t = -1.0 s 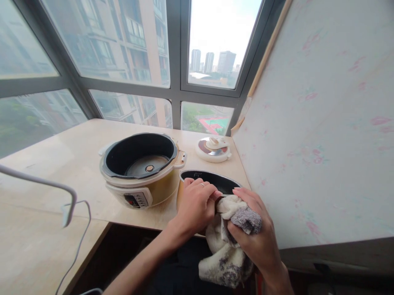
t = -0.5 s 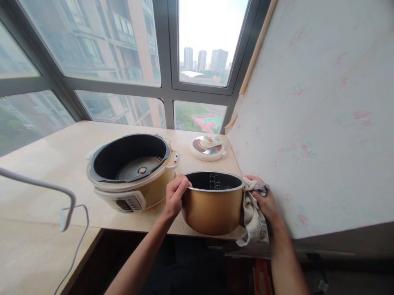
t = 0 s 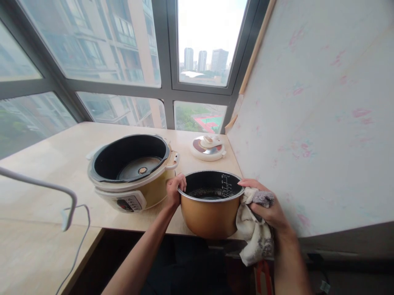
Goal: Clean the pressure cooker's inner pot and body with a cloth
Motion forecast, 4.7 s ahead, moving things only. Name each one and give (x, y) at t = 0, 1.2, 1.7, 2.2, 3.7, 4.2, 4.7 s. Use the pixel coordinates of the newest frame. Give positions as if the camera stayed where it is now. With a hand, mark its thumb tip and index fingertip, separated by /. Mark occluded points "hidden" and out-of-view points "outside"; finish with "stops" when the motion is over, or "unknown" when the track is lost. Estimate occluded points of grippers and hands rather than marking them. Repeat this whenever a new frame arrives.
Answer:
gold inner pot with black lining: (211, 202) (211, 199) (213, 199) (211, 197) stops
cream and gray patterned cloth: (254, 223) (244, 217) (244, 223) (245, 227) hidden (223, 214) (223, 214)
left hand: (182, 173)/(180, 191) (196, 177)/(184, 196) (190, 173)/(183, 191) (183, 179)/(182, 198) (188, 191)/(183, 207) (189, 195)/(183, 209) (182, 198)/(177, 181)

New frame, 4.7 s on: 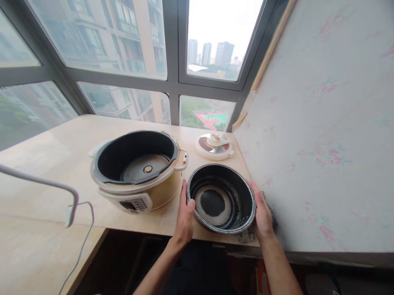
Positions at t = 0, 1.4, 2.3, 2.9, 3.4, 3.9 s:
gold inner pot with black lining: (220, 198) (142, 120) (133, 149) (144, 159) (145, 162) (140, 161)
left hand: (191, 201)/(185, 182) (52, 115)/(51, 87) (84, 145)/(81, 135) (108, 165)/(98, 149) (108, 165)/(98, 149) (100, 165)/(97, 152)

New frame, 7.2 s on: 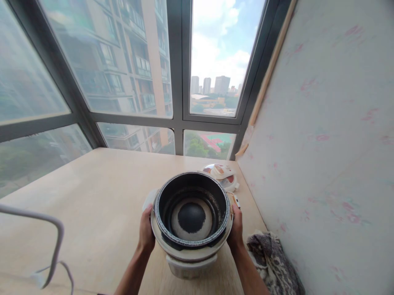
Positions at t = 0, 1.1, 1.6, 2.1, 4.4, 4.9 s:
cream and gray patterned cloth: (273, 263) (273, 263) (273, 263) (273, 263) (235, 273) (185, 284)
right hand: (232, 203)/(223, 204) (232, 205)/(225, 211) (233, 205)/(227, 197) (242, 202)/(239, 194) (234, 270)/(247, 248) outside/(171, 294)

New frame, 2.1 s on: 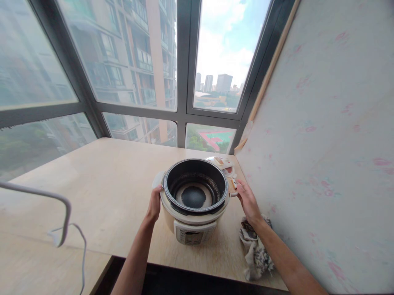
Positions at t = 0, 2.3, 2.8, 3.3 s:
cream and gray patterned cloth: (256, 248) (229, 236) (188, 238) (167, 229)
right hand: (238, 184)/(236, 179) (230, 231)/(241, 215) (179, 253)/(181, 236) (157, 275)/(160, 234)

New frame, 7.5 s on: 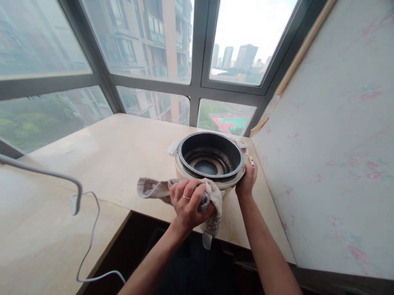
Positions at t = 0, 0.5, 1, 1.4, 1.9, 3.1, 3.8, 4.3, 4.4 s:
cream and gray patterned cloth: (194, 198) (194, 200) (207, 208) (228, 210) (248, 210) (232, 200) (237, 192) (225, 204) (227, 203)
left hand: (208, 195)/(207, 186) (236, 200)/(232, 189) (243, 208)/(249, 200) (249, 213)/(249, 203) (251, 218)/(247, 193) (200, 167)/(182, 158) (198, 168)/(182, 157) (191, 164)/(186, 158) (190, 164)/(186, 157)

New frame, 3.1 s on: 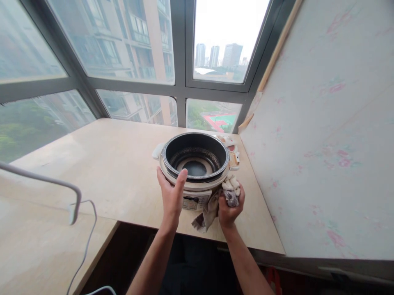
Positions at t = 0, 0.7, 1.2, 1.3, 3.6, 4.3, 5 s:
cream and gray patterned cloth: (222, 199) (227, 190) (213, 204) (215, 203) (221, 204) (165, 216) (158, 208)
left hand: (185, 170)/(167, 161) (184, 170)/(168, 160) (176, 167)/(171, 161) (176, 167)/(171, 160) (155, 157)/(159, 160) (143, 223)/(150, 206) (153, 212)/(157, 199)
right hand: (222, 193)/(236, 182) (231, 175)/(236, 167) (205, 206)/(219, 194) (209, 202)/(225, 190) (221, 198)/(233, 187) (161, 219)/(159, 205) (151, 229)/(135, 205)

